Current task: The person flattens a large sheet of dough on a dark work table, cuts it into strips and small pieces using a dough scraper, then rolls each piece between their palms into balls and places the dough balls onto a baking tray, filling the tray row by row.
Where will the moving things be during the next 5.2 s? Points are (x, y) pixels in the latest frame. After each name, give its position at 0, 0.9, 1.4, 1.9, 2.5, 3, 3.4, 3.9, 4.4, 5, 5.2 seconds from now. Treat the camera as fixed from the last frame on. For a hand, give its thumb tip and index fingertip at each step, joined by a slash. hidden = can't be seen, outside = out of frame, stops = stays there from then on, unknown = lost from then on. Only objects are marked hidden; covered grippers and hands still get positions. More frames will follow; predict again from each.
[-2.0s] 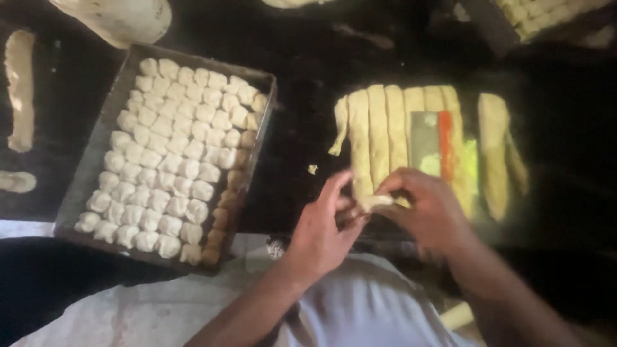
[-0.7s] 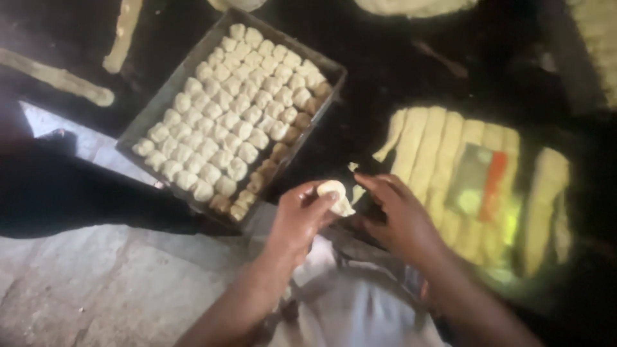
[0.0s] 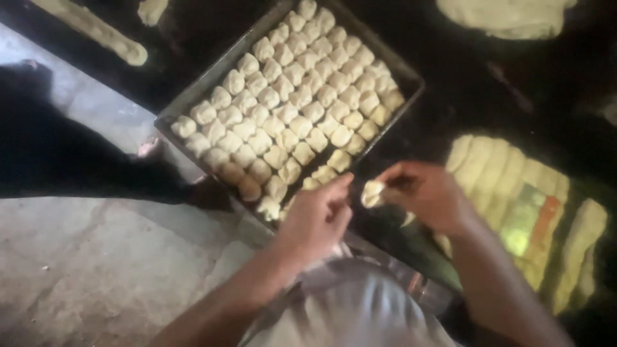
dough scraper with orange handle: (530, 224) (530, 224) (530, 224) (512, 192) (532, 174) stops
long dough strip: (550, 241) hidden hidden hidden (509, 232) (582, 346) (548, 307) (563, 313) (549, 299) (541, 299) (550, 309)
left hand: (349, 211)/(348, 176) (319, 197)/(320, 187) outside outside (467, 284)/(454, 268) (497, 307)/(499, 295) (499, 293)/(486, 285) (495, 286)/(479, 277) (478, 271)/(470, 256) (453, 260)/(451, 247) (445, 252)/(448, 245)
right hand: (386, 199)/(383, 187) (409, 191)/(398, 182) (549, 215)/(548, 219) (507, 176)/(515, 171) (523, 195)/(532, 189) outside outside/(594, 338) (538, 325)/(553, 312) (484, 302)/(502, 283) (440, 288)/(459, 267) (432, 294)/(448, 266)

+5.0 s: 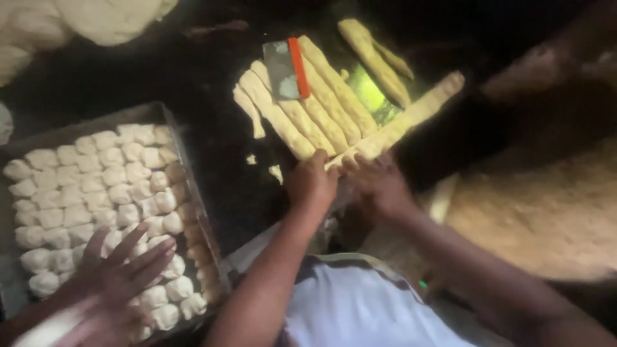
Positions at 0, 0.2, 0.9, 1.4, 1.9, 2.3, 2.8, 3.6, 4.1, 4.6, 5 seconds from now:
dough scraper with orange handle: (286, 69) (286, 69) (278, 55) (355, 167) (386, 141) (445, 106) (461, 59) (284, 96) stops
long dough strip: (397, 126) (407, 126) (391, 124) (376, 133) (377, 138) (401, 129) (402, 119) (401, 128) stops
small dough piece: hidden hidden hidden hidden (329, 171) (329, 171) (329, 171) (268, 203) (234, 214) (230, 209) (233, 198)
left hand: (338, 166)/(328, 160) (327, 169)/(323, 162) (317, 172)/(300, 175) (317, 176)/(308, 175) (320, 178)/(312, 173) (323, 181)/(318, 170) (323, 182)/(312, 170) (259, 210)/(240, 206) (233, 224)/(231, 214) (232, 220)/(229, 206) (236, 204)/(240, 192)
right hand: (354, 193)/(345, 166) (357, 201)/(341, 173) (279, 57)/(285, 16) (357, 164)/(356, 139) (389, 139)/(390, 130) (442, 112)/(437, 97) (459, 70)/(459, 59) (293, 174)/(275, 157) (259, 206)/(248, 196) (252, 209)/(245, 202) (253, 199)/(241, 188)

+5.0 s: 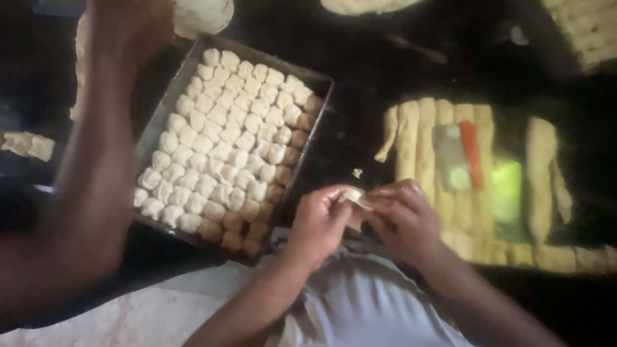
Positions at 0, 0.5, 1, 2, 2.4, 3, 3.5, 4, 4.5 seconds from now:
small dough piece: (353, 200) (371, 213) (362, 203) (343, 205) stops
small dough piece: (439, 248) (439, 248) (439, 248) (439, 248) (423, 246) (350, 227) (312, 221) (339, 219) (333, 214)
left hand: (353, 205)/(359, 199) (371, 217)/(369, 215) (368, 220)/(371, 198) (312, 212)/(307, 187) (362, 217)/(366, 204) (361, 236)/(360, 226) (310, 228)/(304, 208) (335, 230)/(339, 224) (317, 215)/(316, 211)
right hand: (366, 212)/(368, 198) (381, 210)/(377, 196) (372, 240)/(377, 213) (405, 200)/(397, 187) (442, 254)/(445, 252) (390, 200)/(386, 191) (362, 204)/(357, 200) (344, 222)/(338, 211) (335, 217)/(333, 209)

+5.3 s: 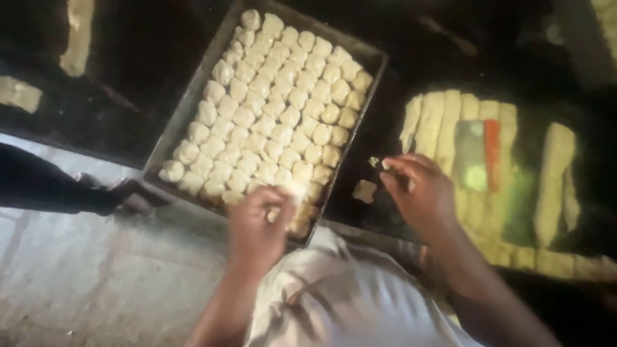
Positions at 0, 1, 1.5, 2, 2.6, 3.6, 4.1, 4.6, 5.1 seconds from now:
metal tray of dough balls: (268, 118) (385, 128) outside outside outside outside hidden hidden hidden
small dough piece: (287, 196) (260, 133) hidden hidden (391, 181) (397, 189) (419, 205) (390, 208) (398, 202)
small dough piece: hidden hidden hidden hidden hidden hidden hidden (499, 259) (476, 259)
left hand: (291, 197)/(285, 204) (251, 143)/(245, 147) unknown
right hand: (384, 180)/(391, 156) (436, 155)/(458, 108) outside outside (522, 118)/(518, 110) (412, 215)/(420, 205) (424, 204)/(422, 192) (505, 224)/(509, 204) (497, 277)/(497, 271)

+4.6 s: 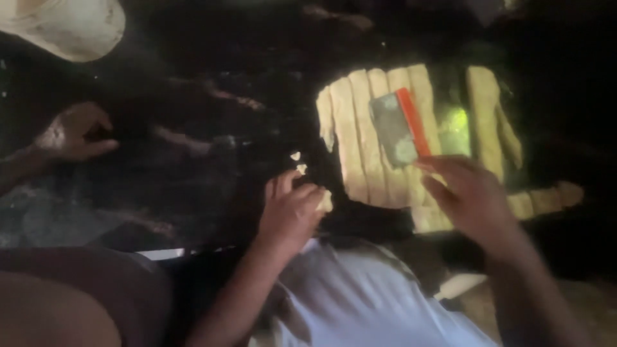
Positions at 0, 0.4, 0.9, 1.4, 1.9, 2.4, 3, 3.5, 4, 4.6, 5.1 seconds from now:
small dough piece: (323, 200) (336, 190) (328, 205) stops
small dough piece: (429, 219) (426, 220) (412, 219) (373, 196) (317, 209) (294, 205) (275, 187) (310, 187) (320, 197) (325, 196) (307, 199)
tiny dough scrap: hidden hidden (338, 138) (338, 138) (338, 138) (327, 139) (311, 158) hidden hidden hidden hidden
left hand: (322, 212)/(323, 191) (339, 208)/(334, 177) (400, 239)/(396, 203) (373, 199)/(369, 193) (320, 214)/(317, 198) (300, 219)/(297, 202) (273, 197)/(274, 188) (316, 203)/(319, 197) (309, 200)/(314, 191) (322, 215)/(317, 188) (296, 213)/(298, 205)
right hand: (425, 182)/(422, 162) (450, 230)/(449, 225) (432, 225)/(427, 209) (385, 199)/(382, 185) (462, 172)/(455, 167) (334, 137)/(325, 127) (326, 155)/(319, 149) (314, 189)/(306, 175) (332, 214)/(323, 204) (324, 201)/(320, 192) (311, 221)/(291, 207)

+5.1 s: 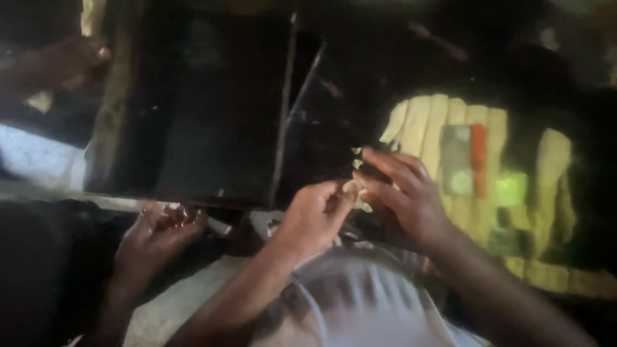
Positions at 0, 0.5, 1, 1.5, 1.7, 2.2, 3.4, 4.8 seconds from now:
small dough piece: (369, 187) (369, 187) (369, 187) (362, 199) (363, 181) (277, 201) (281, 192) (281, 192)
small dough piece: (383, 197) (383, 197) (383, 197) (383, 197) (383, 197) hidden (377, 184) (207, 187)
small dough piece: (354, 190) (287, 198) (283, 198) (280, 197) (293, 196) stops
small dough piece: (515, 268) (515, 268) (515, 268) (515, 268) (515, 268) (515, 268) (515, 268) (538, 270)
left hand: (354, 192)/(354, 188) (257, 194)/(238, 151) (299, 204)/(299, 198) (285, 201)/(287, 194) (269, 177)/(277, 152) (269, 197)/(270, 191) (266, 165)/(268, 143) (410, 210)/(425, 196)
right hand: (366, 205)/(357, 183) (303, 198)/(291, 180) (403, 178)/(400, 157) (368, 205)/(371, 193) (359, 183)/(364, 175) (309, 207)/(302, 197) (379, 183)/(381, 168) (558, 277)/(565, 264)

